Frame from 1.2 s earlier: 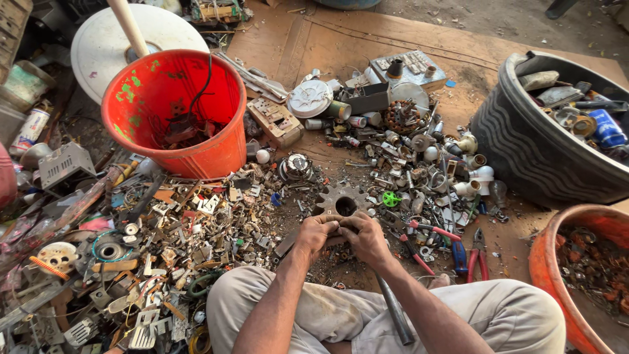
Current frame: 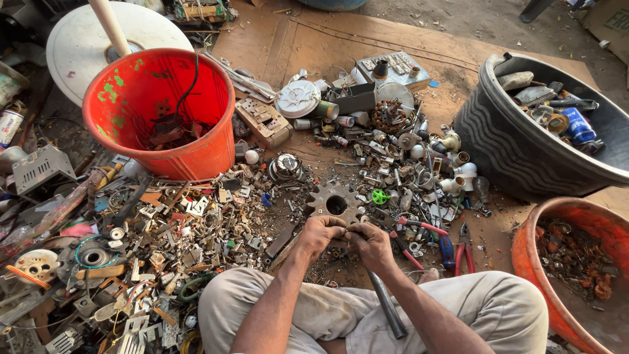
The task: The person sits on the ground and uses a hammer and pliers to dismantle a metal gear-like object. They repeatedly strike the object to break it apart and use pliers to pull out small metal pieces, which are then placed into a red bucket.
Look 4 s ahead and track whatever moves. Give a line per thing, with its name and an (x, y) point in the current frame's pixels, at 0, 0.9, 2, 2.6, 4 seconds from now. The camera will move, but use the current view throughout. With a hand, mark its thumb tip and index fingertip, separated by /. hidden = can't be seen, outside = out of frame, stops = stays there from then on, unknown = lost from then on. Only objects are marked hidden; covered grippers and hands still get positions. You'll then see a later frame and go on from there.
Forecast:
small dark coil core: (343, 230) (342, 227) (352, 241) (320, 223) (355, 235)
left hand: (343, 228)/(346, 225) (338, 220)/(341, 217) (351, 242)/(356, 238) (320, 213)/(323, 209) (355, 232)/(356, 233)
right hand: (348, 234)/(346, 231) (361, 226)/(359, 225) (383, 222)/(383, 218) (410, 217)/(410, 213) (362, 236)/(362, 228)

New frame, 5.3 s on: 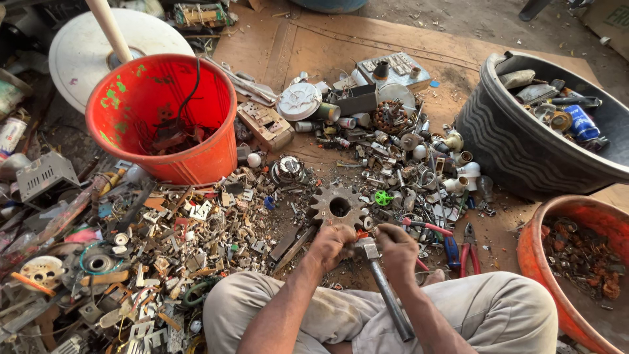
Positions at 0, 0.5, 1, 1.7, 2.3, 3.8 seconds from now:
small dark coil core: (349, 242) (321, 227) (305, 222) (309, 225) (342, 230) (589, 258)
tangle of thin copper wire: hidden (343, 236) (328, 235) (336, 237) (438, 222) hidden
left hand: (352, 233)/(353, 234) (324, 216)/(322, 215) (307, 208)/(306, 206) (313, 213)/(312, 211) (345, 215)/(345, 213) (605, 264)/(595, 250)
right hand: (379, 232)/(377, 227) (388, 234)/(385, 224) (332, 223)/(328, 221) (356, 220)/(357, 222) (465, 217)/(462, 217) (616, 290)/outside

